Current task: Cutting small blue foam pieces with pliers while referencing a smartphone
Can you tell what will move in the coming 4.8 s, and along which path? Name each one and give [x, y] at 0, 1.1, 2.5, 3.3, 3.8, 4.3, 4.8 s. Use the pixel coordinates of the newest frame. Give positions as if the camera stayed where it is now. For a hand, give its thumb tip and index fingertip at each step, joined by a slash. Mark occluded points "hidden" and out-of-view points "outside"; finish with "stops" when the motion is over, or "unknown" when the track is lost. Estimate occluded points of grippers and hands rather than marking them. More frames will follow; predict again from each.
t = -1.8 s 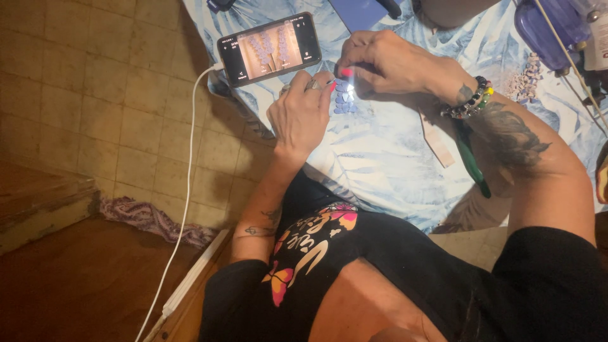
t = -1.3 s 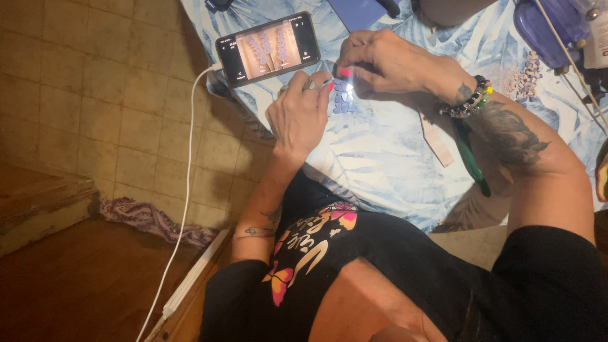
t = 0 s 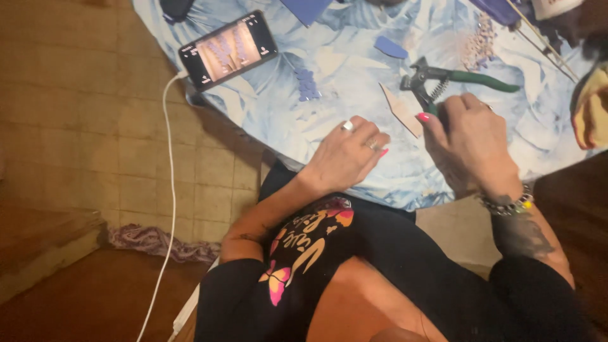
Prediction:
green-handled nipper pliers: [439, 87] [520, 95] [441, 106] [440, 109] [444, 108] [461, 94] [534, 94]
long blue strip with beige back: [400, 109] [385, 99] [369, 86] [369, 87] [372, 85] [381, 64] [396, 55]
left hand: [381, 150]/[385, 139] [406, 136]/[415, 117] [391, 89]/[373, 83] [391, 90]/[372, 85] [396, 88]/[378, 80] [402, 72]/[401, 55] [430, 131]/[400, 91]
right hand: [424, 116]/[450, 118] [504, 110]/[534, 93] [469, 125]/[461, 117] [467, 124]/[468, 128] [472, 126]/[475, 126] [481, 116]/[481, 111] [528, 120]/[525, 107]

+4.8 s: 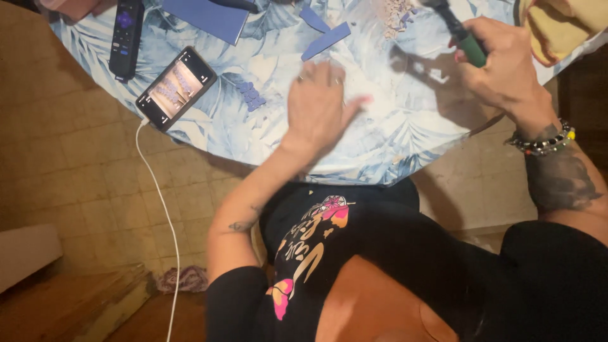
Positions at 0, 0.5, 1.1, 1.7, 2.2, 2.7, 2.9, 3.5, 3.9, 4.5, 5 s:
green-handled nipper pliers: [456, 30] [450, 31] [423, 46] [434, 44] [435, 52] [434, 51] [431, 50] [429, 48] [433, 23] [431, 24] [410, 40]
tiny blue fragment: hidden hidden [388, 47] [390, 47] [393, 63] [389, 56] [391, 53] [387, 49] [387, 43] [380, 58] [386, 51]
left hand: [371, 99]/[334, 73] [362, 69]/[353, 80] [383, 48]/[374, 56] [386, 48]/[388, 50] [388, 59]/[386, 70] [374, 42]/[384, 56] [385, 52]/[390, 67] [382, 47]/[386, 66] [382, 43]/[383, 62] [379, 46]/[368, 34] [378, 51]/[375, 51]
right hand: [465, 57]/[458, 46] [454, 63]/[438, 57] [452, 58]/[445, 46] [468, 59]/[454, 33] [468, 60]/[455, 39] [472, 61]/[460, 45] [467, 56]/[455, 44] [462, 59]/[460, 50] [461, 48]/[451, 27] [398, 57]/[401, 38] [401, 55]/[389, 43]

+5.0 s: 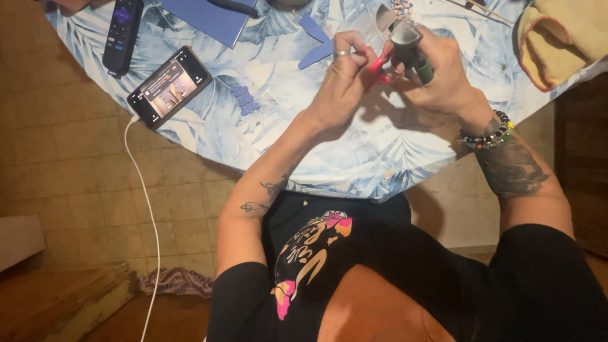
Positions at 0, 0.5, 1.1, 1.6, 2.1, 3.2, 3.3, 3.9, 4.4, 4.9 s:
green-handled nipper pliers: [409, 51] [407, 52] [414, 64] [409, 65] [411, 67] [411, 69] [411, 69] [411, 68] [413, 73] [413, 76]
tiny blue fragment: [383, 61] [383, 60] [375, 52] [375, 54] [377, 55] [375, 59] [375, 59] [374, 59] [377, 68] [374, 73]
left hand: [375, 61]/[372, 60] [368, 74]/[376, 89] [365, 50]/[361, 82] [364, 55]/[362, 65] [367, 55]/[358, 80] [366, 59]/[357, 85] [366, 60]/[361, 83] [363, 59]/[355, 80] [370, 63]/[358, 87] [369, 67]/[349, 88]
right hand: [398, 66]/[387, 54] [388, 70]/[399, 43] [435, 79]/[435, 63] [432, 84]/[428, 63] [436, 85]/[432, 72] [437, 83]/[432, 73] [439, 86]/[432, 74] [437, 86]/[428, 68] stops

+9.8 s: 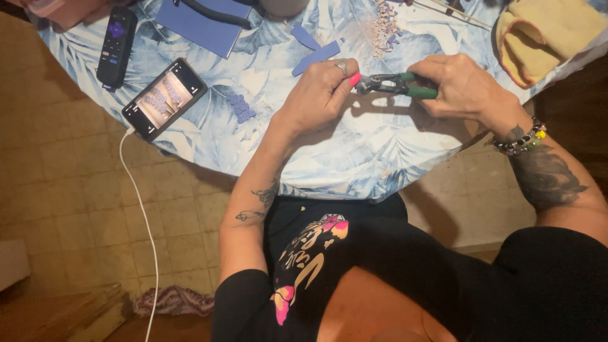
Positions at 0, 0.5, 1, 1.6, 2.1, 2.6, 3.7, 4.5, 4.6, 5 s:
green-handled nipper pliers: [395, 85] [397, 83] [393, 81] [401, 49] [398, 49] [390, 58] [381, 68] [375, 69] [382, 57] [367, 52]
tiny blue fragment: [358, 85] [361, 79] [359, 70] [359, 70] [362, 70] [363, 68] [348, 78] [348, 78] [338, 73] [323, 54]
left hand: [352, 78]/[342, 91] [358, 71]/[342, 93] [353, 64]/[345, 92] [352, 62]/[367, 75] [358, 63]/[367, 77] [358, 73]/[359, 90] [347, 67]/[343, 91] [347, 68]/[349, 85] [336, 62]/[330, 81] [318, 44]/[312, 72]
right hand: [426, 94]/[413, 78] [422, 89]/[414, 84] [422, 96]/[420, 90] [362, 74]/[371, 59] [370, 74]/[373, 63] [356, 81]/[365, 70] [368, 85]/[361, 64] [369, 87]/[361, 69] [369, 77]/[365, 69] [384, 64]/[382, 54]

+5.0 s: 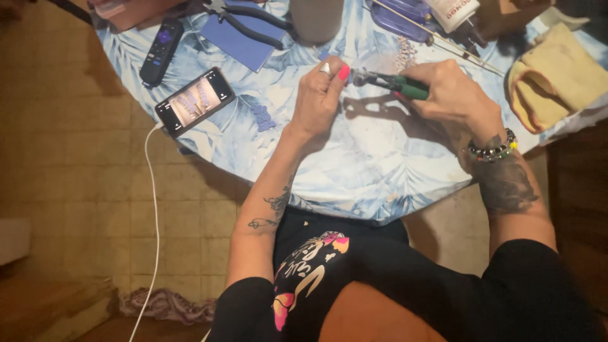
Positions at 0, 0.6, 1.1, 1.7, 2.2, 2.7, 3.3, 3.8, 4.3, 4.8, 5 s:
green-handled nipper pliers: [388, 83] [394, 91] [398, 91] [412, 84] stops
tiny blue fragment: [349, 78] [364, 82] [370, 82] [384, 72] [382, 78] stops
left hand: [345, 69]/[337, 93] [362, 73]/[344, 95] [366, 74]/[359, 89] [379, 66]/[369, 84] [379, 68]/[372, 82] [379, 68]/[374, 85] [377, 66]/[365, 87] [379, 66]/[372, 84] [379, 67]/[373, 84] [378, 69]/[365, 87] [378, 68]/[362, 89]
right hand: [403, 95]/[402, 86] [421, 101]/[420, 98] [423, 100]/[426, 99] [440, 101]/[438, 96] [439, 100]/[435, 94] [441, 102]/[441, 98] [435, 97]/[441, 92] [437, 96]/[428, 87] [441, 101]/[432, 91] [441, 100]/[428, 88] [441, 100]/[435, 94]

